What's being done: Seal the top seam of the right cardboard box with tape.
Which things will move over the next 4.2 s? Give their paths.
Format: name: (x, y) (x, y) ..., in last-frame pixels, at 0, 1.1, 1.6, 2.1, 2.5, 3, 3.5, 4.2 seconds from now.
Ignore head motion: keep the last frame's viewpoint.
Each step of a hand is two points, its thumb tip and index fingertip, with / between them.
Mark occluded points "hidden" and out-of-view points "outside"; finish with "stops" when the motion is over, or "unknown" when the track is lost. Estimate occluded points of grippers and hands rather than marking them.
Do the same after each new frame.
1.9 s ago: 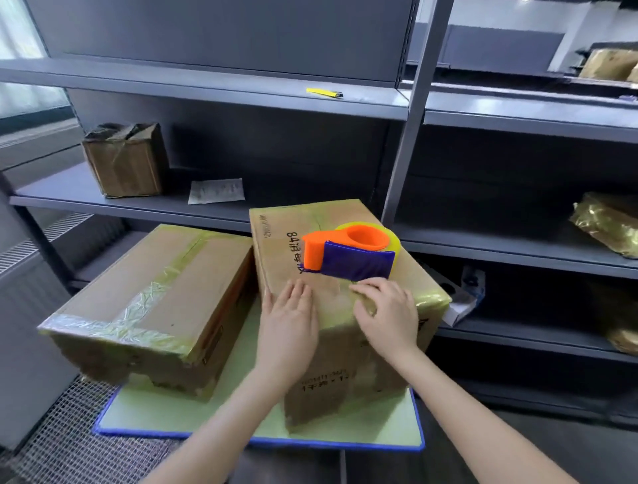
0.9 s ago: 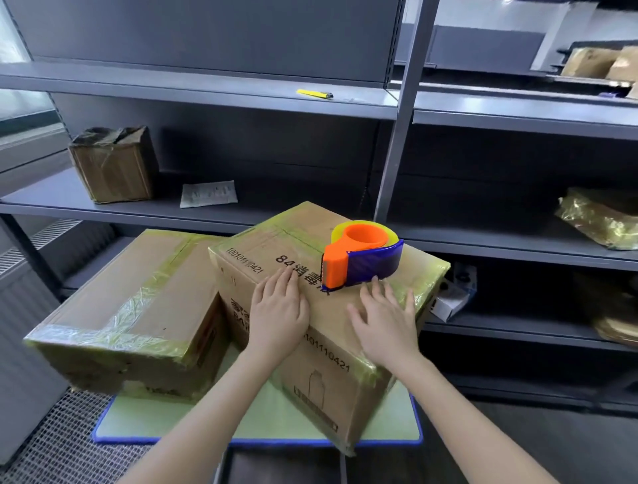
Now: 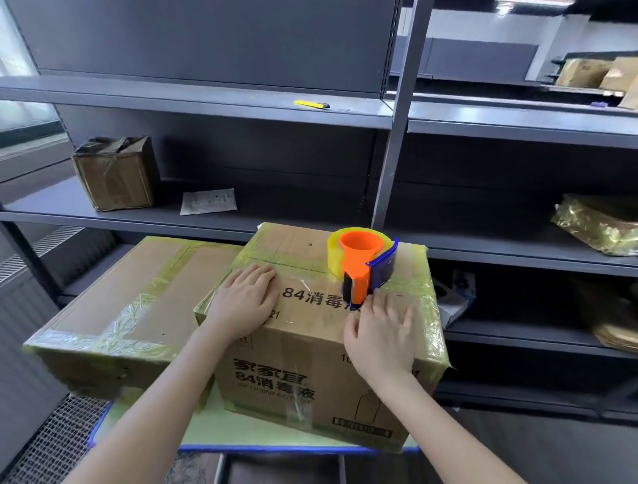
large printed cardboard box: (321, 327) (337, 330) (333, 330) (328, 334) stops
orange and blue tape dispenser with yellow roll: (362, 261) (362, 261) (362, 261) (362, 261) (362, 261) (362, 261) (312, 235) (341, 243)
left hand: (279, 284)/(276, 263) (290, 291)/(292, 266) (332, 310)/(316, 284) (310, 296)/(315, 272) (311, 303)/(303, 282) (302, 296)/(298, 286) (327, 249)/(308, 228) (330, 247)/(348, 254)
right hand: (352, 309)/(366, 289) (348, 299)/(375, 276) (382, 285)/(384, 268) (324, 320)/(356, 290) (342, 319)/(346, 282) (340, 307)/(341, 278) (350, 297)/(346, 278) (350, 257)/(376, 190)

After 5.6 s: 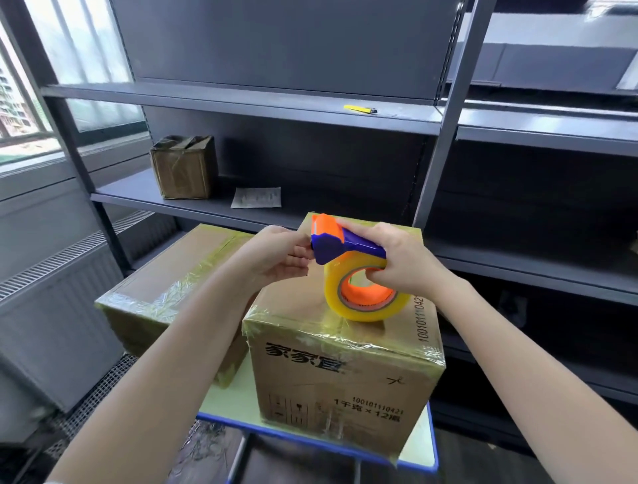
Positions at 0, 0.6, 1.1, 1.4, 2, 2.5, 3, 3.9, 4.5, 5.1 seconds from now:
large printed cardboard box: (344, 329) (344, 329) (344, 329) (344, 329) (344, 329) (344, 329) (336, 327) (336, 323) (328, 322) (327, 316)
orange and blue tape dispenser with yellow roll: (361, 269) (341, 312) (360, 335) (360, 333) (360, 334) (359, 334) (328, 327) (412, 333) (392, 329) (471, 359)
left hand: (312, 242)/(317, 250) (276, 276)/(272, 292) (233, 302)/(230, 313) (241, 305)/(230, 324) (250, 309)/(232, 339) (282, 343)/(290, 311) (272, 324)/(278, 310) (289, 332)/(281, 298) (310, 334)/(301, 306) (307, 335)/(300, 300)
right hand: (360, 268)/(338, 211) (340, 300)/(299, 246) (354, 297)/(298, 268) (347, 296)/(298, 265) (346, 302)/(298, 270) (347, 304)/(298, 272) (322, 292)/(278, 268) (398, 298)/(340, 278) (376, 294)/(323, 277) (446, 324)/(386, 292)

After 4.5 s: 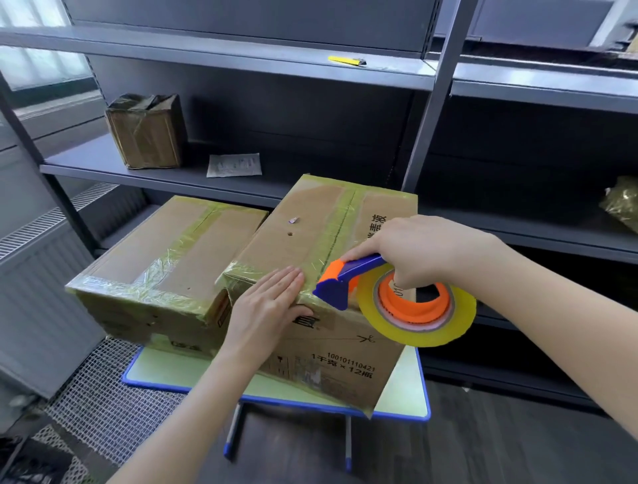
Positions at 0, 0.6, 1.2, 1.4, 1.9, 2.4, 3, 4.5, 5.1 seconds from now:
large printed cardboard box: (327, 292) (326, 286) (326, 282) (321, 279) (335, 283) stops
orange and blue tape dispenser with yellow roll: (401, 296) (480, 322) (478, 328) (462, 333) (498, 358) (496, 385) (484, 331) (371, 238) (371, 238)
left hand: (311, 307)/(299, 279) (308, 307)/(298, 272) (383, 320)/(376, 295) (371, 319)/(366, 293) (368, 325)/(366, 295) (377, 330)/(370, 298) (408, 320)/(395, 303) (247, 274)/(243, 296) (249, 288)/(234, 296)
right hand: (382, 263)/(325, 248) (453, 288)/(393, 260) (452, 298)/(405, 260) (446, 305)/(400, 263) (480, 330)/(427, 292) (486, 358)/(424, 331) (476, 312)/(443, 265) (283, 275)/(267, 260) (269, 300)/(251, 261)

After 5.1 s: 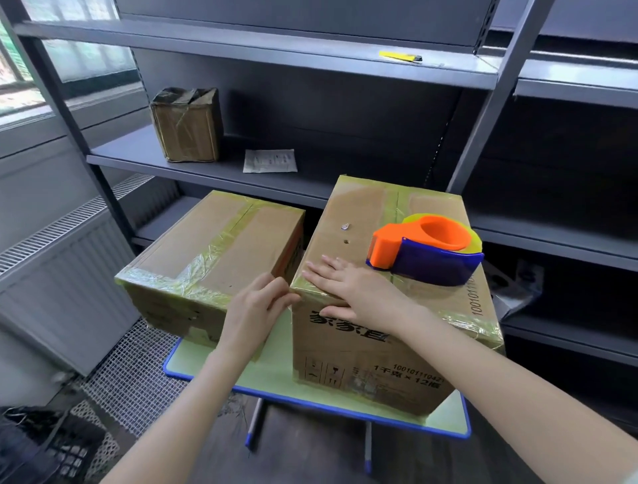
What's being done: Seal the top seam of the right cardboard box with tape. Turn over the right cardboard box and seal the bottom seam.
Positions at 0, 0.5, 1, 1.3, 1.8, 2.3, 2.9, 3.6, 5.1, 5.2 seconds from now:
orange and blue tape dispenser with yellow roll: (427, 248) (427, 248) (427, 248) (427, 248) (427, 248) (427, 248) (427, 248) (427, 248) (351, 208) (319, 201)
left hand: (298, 294)/(282, 300) (284, 295)/(284, 302) (366, 306)/(367, 281) (375, 306)/(376, 287) (446, 334)/(452, 313) (486, 340)/(480, 318) (495, 350)/(499, 325) (489, 341)/(494, 326) (361, 233)/(368, 224) (323, 223)/(329, 213)
right hand: (318, 307)/(300, 266) (317, 301)/(301, 266) (371, 316)/(362, 268) (387, 318)/(386, 297) (447, 336)/(436, 296) (514, 326)/(483, 290) (485, 344)/(474, 294) (483, 339)/(474, 298) (355, 217)/(356, 214) (325, 208)/(320, 207)

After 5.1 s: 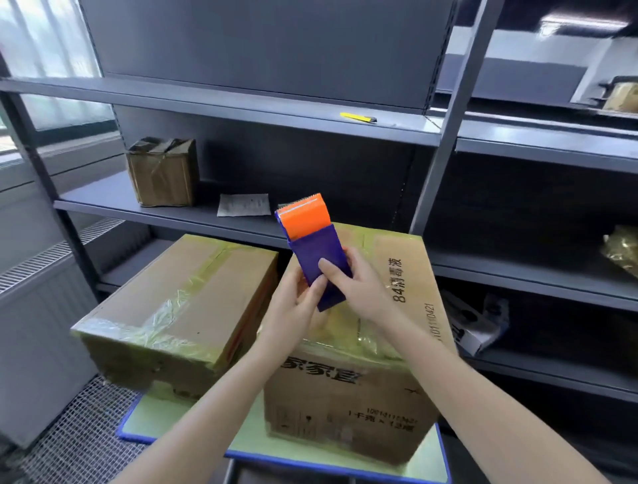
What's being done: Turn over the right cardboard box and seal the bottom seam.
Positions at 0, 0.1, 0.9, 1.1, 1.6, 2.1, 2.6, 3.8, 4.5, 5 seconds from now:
large printed cardboard box: (357, 337) (357, 337) (357, 337) (357, 337) (357, 337) (350, 333) (360, 331) (428, 334) (416, 340) (352, 337)
orange and blue tape dispenser with yellow roll: (315, 251) (285, 246) (179, 312) (183, 314) (172, 318) stops
left hand: (324, 276)/(330, 267) (287, 267)/(293, 257) (182, 351)/(171, 336) (183, 354)/(173, 338) (208, 309)/(218, 299) (290, 290)/(292, 269) (292, 294)/(304, 264) (383, 302)/(374, 284) (374, 299)/(357, 282) (331, 296)/(322, 280)
right hand: (318, 261)/(319, 258) (289, 253)/(285, 252) (187, 313)/(184, 284) (200, 320)/(191, 293) (216, 292)/(217, 263) (355, 298)/(367, 280) (368, 307)/(378, 286) (473, 290)/(473, 251) (460, 283)/(463, 270) (417, 310)/(425, 293)

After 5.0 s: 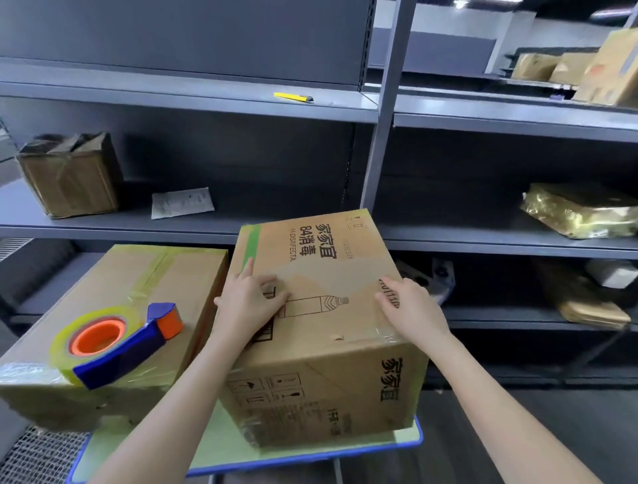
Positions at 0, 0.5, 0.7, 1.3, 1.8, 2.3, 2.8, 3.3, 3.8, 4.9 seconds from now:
large printed cardboard box: (317, 327) (310, 330) (314, 328) (326, 314) (345, 312) (359, 311) (331, 320) (335, 319) (332, 318) (328, 334)
left hand: (290, 290)/(278, 274) (253, 303)/(224, 276) (255, 297)/(238, 277) (303, 243)/(310, 222) (317, 275)/(307, 244) (320, 286)/(304, 267) (300, 287)/(290, 266) (292, 283)/(296, 256) (301, 297)/(301, 266) (301, 304)/(289, 272)
right hand: (376, 290)/(381, 272) (350, 302)/(369, 285) (352, 301)/(373, 287) (360, 271)/(366, 273) (405, 269)/(394, 232) (390, 261)/(413, 249) (365, 278)/(383, 259) (266, 305)/(317, 267) (279, 336)/(315, 278) (308, 346)/(323, 292)

